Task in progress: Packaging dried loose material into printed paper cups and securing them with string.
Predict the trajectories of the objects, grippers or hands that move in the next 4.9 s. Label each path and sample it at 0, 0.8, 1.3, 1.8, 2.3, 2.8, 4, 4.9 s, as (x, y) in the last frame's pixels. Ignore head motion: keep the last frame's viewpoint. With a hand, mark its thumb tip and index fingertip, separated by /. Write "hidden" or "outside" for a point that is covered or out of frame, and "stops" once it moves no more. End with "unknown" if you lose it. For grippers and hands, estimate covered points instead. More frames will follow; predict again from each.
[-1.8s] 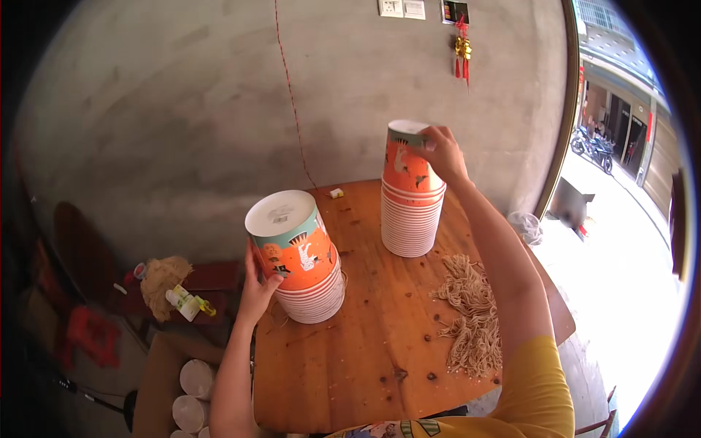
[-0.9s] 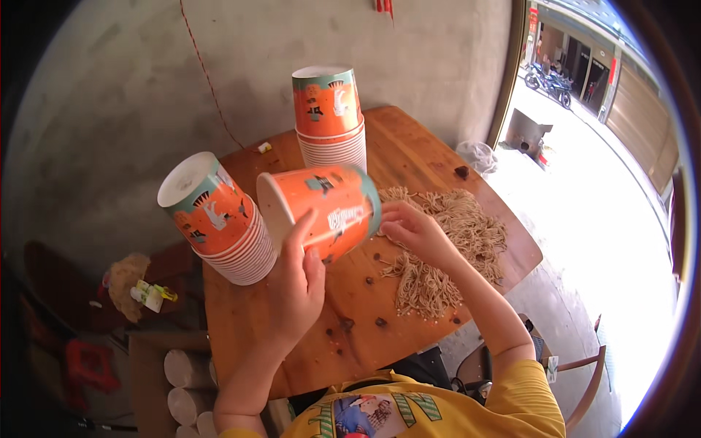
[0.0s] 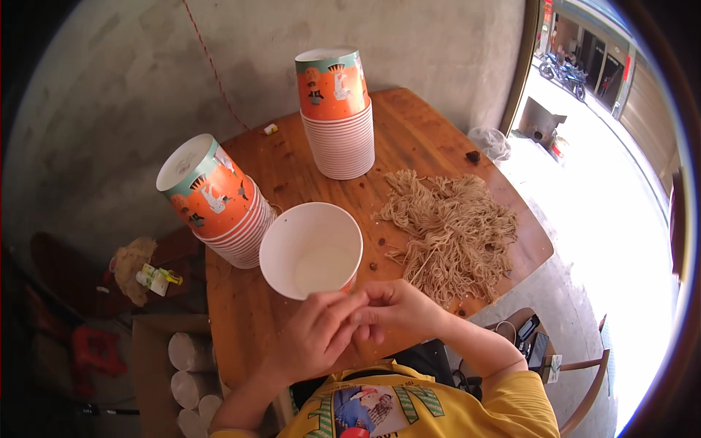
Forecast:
piece of jute string: (357, 312) (350, 298) (340, 288) (340, 284) (335, 275) (349, 273) (360, 270) (377, 269)
left hand: (352, 324)/(360, 299) (322, 295)/(322, 287) (326, 288)/(336, 275) (329, 279)/(338, 272) (329, 259)/(326, 264) (348, 265)/(348, 266) (355, 264)/(360, 263) (362, 277)/(382, 253)
right hand: (353, 314)/(352, 319) (351, 302)/(358, 299) (344, 292)/(355, 286) (341, 289)/(349, 283) (345, 291)/(352, 280) (355, 281)/(348, 279) (357, 278)/(359, 269) (365, 277)/(369, 266)

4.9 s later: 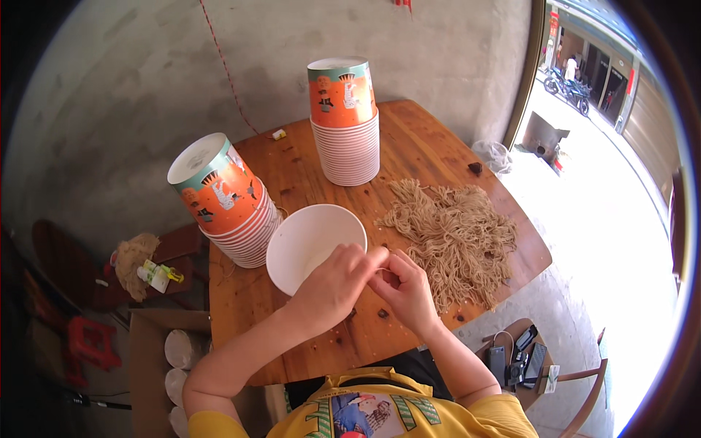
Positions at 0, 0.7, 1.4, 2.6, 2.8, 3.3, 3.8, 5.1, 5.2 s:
piece of jute string: (379, 269) (373, 274) (360, 279) (367, 275) (366, 275) (366, 276) (370, 271) stops
left hand: (363, 277)/(384, 253) (358, 278)/(370, 255) (355, 278)/(352, 271) (357, 274)/(358, 265) (355, 278)/(356, 269) (360, 273)/(358, 267) (361, 272)/(358, 244) (365, 275)/(364, 259) (364, 274)/(363, 261)

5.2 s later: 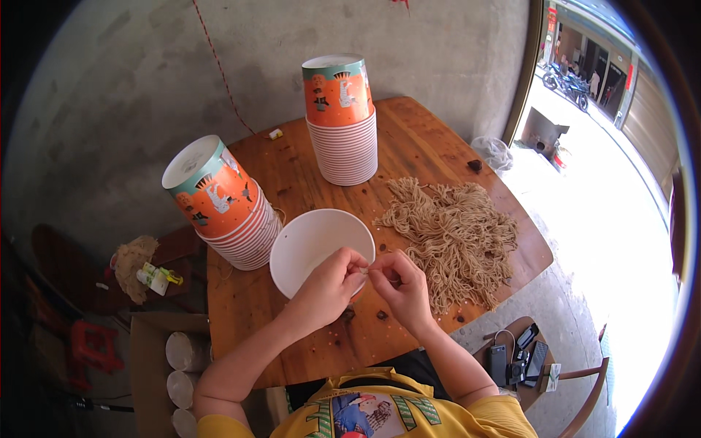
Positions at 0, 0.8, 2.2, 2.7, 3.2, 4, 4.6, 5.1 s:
orange printed paper cup: (322, 254) (322, 254) (322, 254) (334, 255) (346, 262) (348, 258) stops
piece of jute string: (367, 269) (369, 271) (375, 272) (364, 279) (335, 274) (346, 271) (341, 261) (349, 229)
left hand: (362, 276)/(361, 263) (361, 272)/(357, 267) (362, 266)/(352, 264) (356, 304)/(345, 299) (335, 284)/(331, 279) (345, 307)/(341, 300) (325, 307)/(331, 299) (296, 255)/(300, 251)
right hand: (372, 273)/(375, 270) (374, 274)/(377, 272) (385, 282)/(389, 272) (373, 264)/(373, 259) (345, 271)/(347, 265) (353, 255)/(359, 250) (353, 243)/(353, 238) (482, 207)/(476, 189)

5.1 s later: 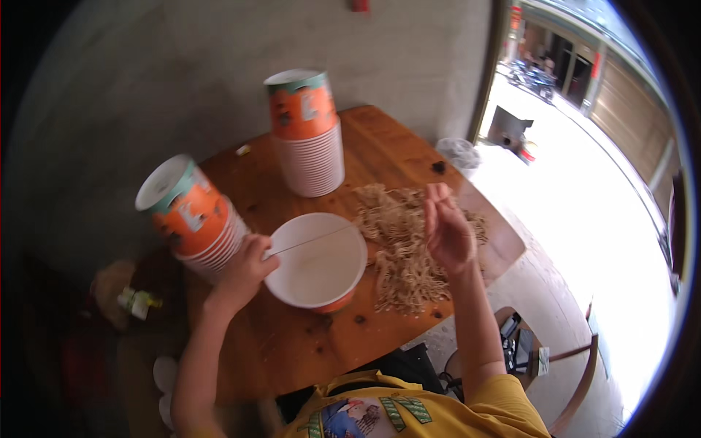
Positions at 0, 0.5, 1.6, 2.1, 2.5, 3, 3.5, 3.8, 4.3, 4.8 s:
orange printed paper cup: (317, 262) (311, 257) (311, 257) (315, 255) (288, 266) (280, 268) (285, 267) (287, 268) (301, 267) (301, 267)
piece of jute string: (315, 239) (293, 254) (271, 251) (335, 256) (292, 247) (283, 252) (296, 254) (303, 253) (316, 256) (334, 286)
left hand: (268, 269)/(271, 264) (353, 282)/(347, 257) (336, 252)/(333, 248) (338, 291)/(334, 277) (283, 293)/(286, 276) (288, 307)/(292, 281) (300, 310)/(305, 283) (314, 292)/(319, 288) (313, 267)/(315, 271) (333, 288)/(340, 283)
right hand: (443, 205)/(435, 188) (348, 258)/(329, 252) (349, 250)/(343, 230) (383, 228)/(384, 233) (327, 285)/(330, 283) (312, 299)/(317, 295) (317, 300)/(323, 296) (328, 298)/(333, 292) (356, 298)/(359, 290) (349, 282)/(339, 279)

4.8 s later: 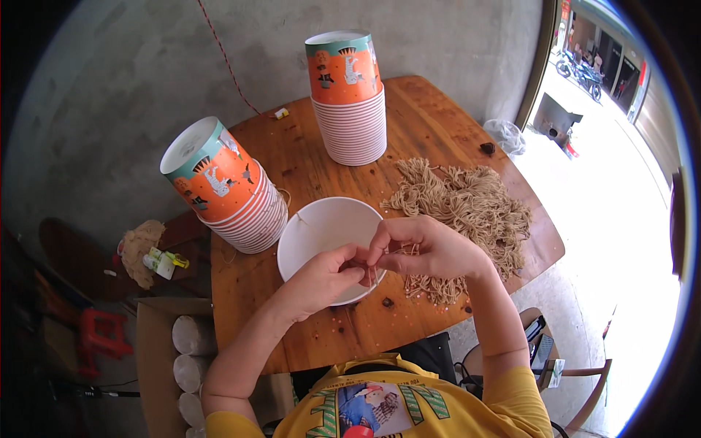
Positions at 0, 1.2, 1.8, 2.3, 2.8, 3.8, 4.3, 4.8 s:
piece of jute string: (368, 268) (375, 247) (376, 255) (379, 252) (378, 258) (370, 261) stops
left hand: (367, 269)/(375, 264) (376, 258)/(384, 261) (377, 256)/(379, 258) (379, 258)/(377, 259) (378, 254)/(376, 260) (369, 269)/(372, 251) (368, 264)/(367, 258) (368, 263)/(368, 258)
right hand: (385, 267)/(375, 262) (388, 253)/(389, 243) (387, 268)/(393, 257) (387, 258)/(396, 252) (383, 265)/(394, 261) (382, 269)/(388, 262) stops

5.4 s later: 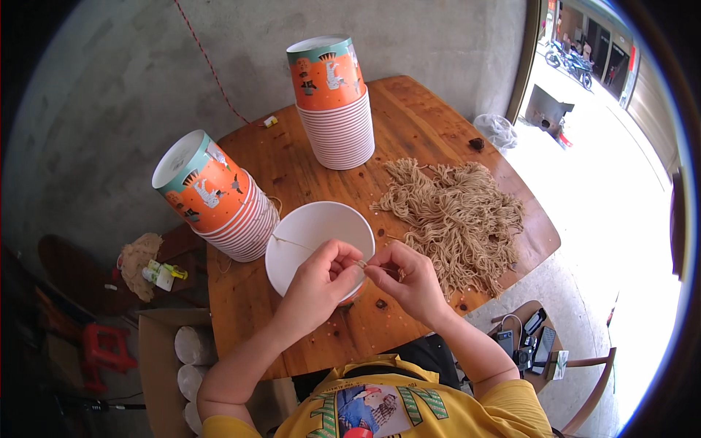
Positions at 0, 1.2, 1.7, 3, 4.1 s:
orange printed paper cup: (320, 252) (320, 252) (320, 252) (325, 253) (309, 276)
piece of jute string: (359, 264) (361, 259) (367, 263) (341, 245) (321, 283)
left hand: (355, 269)/(357, 261) (362, 264)/(357, 237) (363, 270)/(361, 262) (365, 297)/(354, 292) (333, 327)/(321, 321)
right hand: (369, 271)/(375, 269) (372, 269)/(374, 261) (378, 264)/(382, 256) (395, 254)/(394, 247) (333, 253)/(329, 249)

